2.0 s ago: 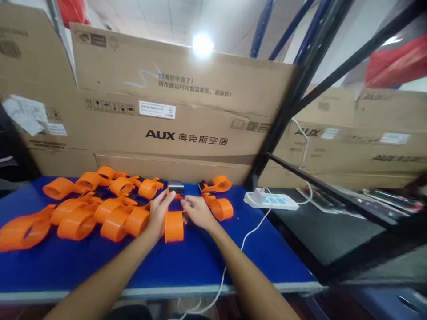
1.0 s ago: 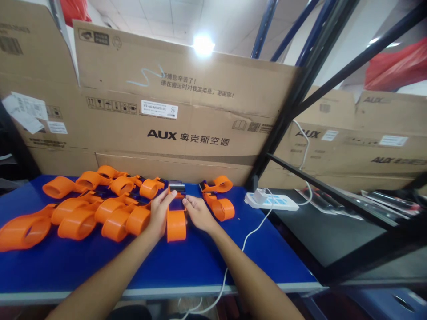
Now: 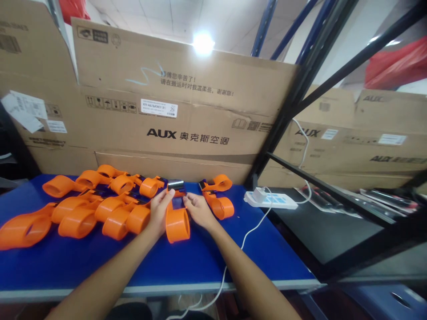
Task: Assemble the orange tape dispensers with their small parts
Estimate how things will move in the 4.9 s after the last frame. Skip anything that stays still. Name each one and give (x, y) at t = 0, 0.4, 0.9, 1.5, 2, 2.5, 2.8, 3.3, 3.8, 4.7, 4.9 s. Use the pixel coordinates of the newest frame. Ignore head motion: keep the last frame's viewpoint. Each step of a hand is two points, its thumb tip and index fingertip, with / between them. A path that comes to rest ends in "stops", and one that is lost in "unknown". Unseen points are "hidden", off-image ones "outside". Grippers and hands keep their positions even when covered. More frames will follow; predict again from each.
left hand: (174, 189)/(176, 191) (179, 192)/(176, 190) (181, 193)/(179, 191) (180, 193)/(178, 192) (182, 194)/(179, 195) (181, 194)/(178, 196) (178, 192)/(177, 194) (173, 191)/(180, 191) (176, 191)/(178, 190) (179, 193)/(179, 190) (179, 193)/(179, 190)
right hand: (182, 196)/(181, 204) (194, 196)/(191, 193) (197, 198)/(194, 193) (185, 200)/(188, 199) (186, 201)/(188, 202) (187, 200)/(187, 201) (184, 200)/(186, 199) (188, 199)/(183, 190) (188, 201)/(183, 191) (187, 205)/(184, 192) (187, 205)/(184, 192)

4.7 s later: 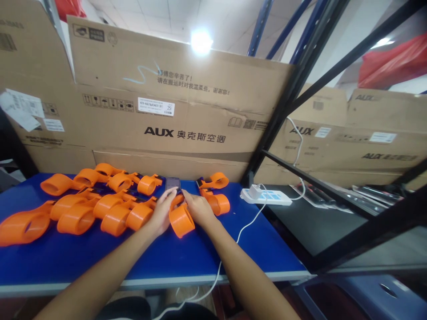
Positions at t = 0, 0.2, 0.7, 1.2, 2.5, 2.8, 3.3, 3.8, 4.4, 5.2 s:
left hand: (177, 190)/(177, 188) (177, 190)/(177, 188) (178, 192)/(177, 189) (179, 193)/(179, 192) (181, 196)/(180, 196) (179, 194)/(178, 194) (179, 192)/(178, 194) (179, 194)/(179, 195) (181, 195)/(181, 196) (179, 192)/(178, 192)
right hand: (184, 202)/(182, 189) (185, 202)/(182, 189) (183, 199)/(181, 187) (183, 199)/(179, 189) (187, 193)/(186, 188) (182, 199)/(178, 192) (187, 196)/(185, 193) (188, 191)/(184, 193) (184, 194)/(184, 195) (188, 189)/(188, 190)

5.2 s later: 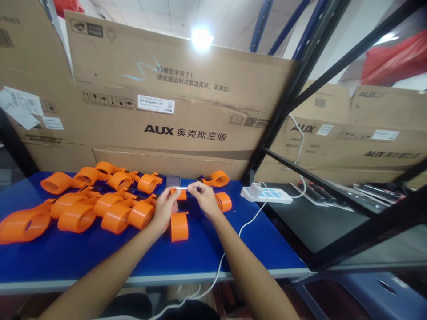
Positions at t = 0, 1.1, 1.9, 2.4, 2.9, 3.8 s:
orange tape dispenser: (179, 219) (174, 219) (181, 210) (183, 203) (182, 189) hidden
left hand: (180, 190)/(179, 190) (174, 190)/(176, 186) (167, 185)/(167, 181) (174, 187)/(169, 177) (174, 187)/(164, 175) (178, 191)/(175, 182)
right hand: (188, 187)/(189, 188) (182, 206)/(181, 208) (180, 205)/(182, 179) (182, 197)/(184, 177) (181, 198)/(184, 178) unknown

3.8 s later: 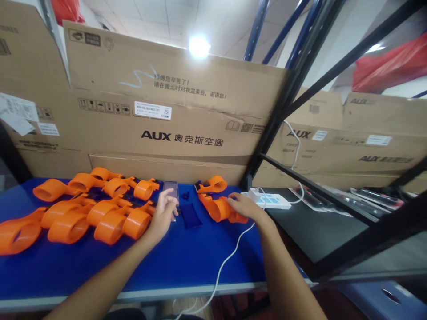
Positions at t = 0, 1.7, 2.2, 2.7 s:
orange tape dispenser: (216, 208) (183, 198) (165, 212) (167, 214)
left hand: (175, 198)/(172, 189) (172, 196)/(173, 189) (158, 190)/(173, 193) (162, 191)/(175, 195)

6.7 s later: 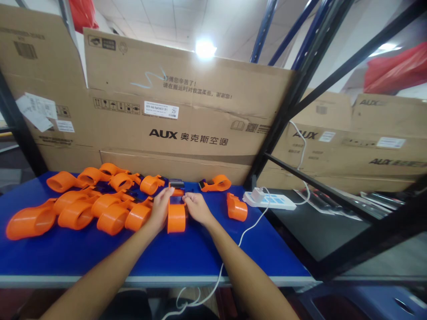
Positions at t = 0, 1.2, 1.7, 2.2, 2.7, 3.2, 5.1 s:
right hand: (183, 197)/(185, 204) (184, 193)/(190, 201) (200, 193)/(205, 201) (199, 197)/(199, 198) (196, 187)/(193, 185) (184, 196)/(184, 183) (187, 197)/(182, 188)

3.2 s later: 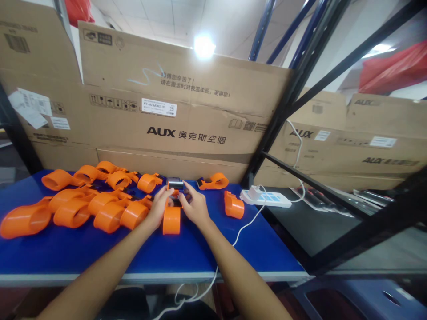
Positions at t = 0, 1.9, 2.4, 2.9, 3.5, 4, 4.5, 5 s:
small dark blue plastic piece: hidden hidden hidden hidden (186, 198) (185, 197) (197, 188) (189, 190)
right hand: (181, 194)/(182, 180) (184, 195)/(180, 186) (184, 196)/(180, 188) (182, 198)/(179, 187) (183, 197)/(180, 191) (184, 196)/(181, 196) (195, 186)/(191, 189) (204, 189)/(201, 186)

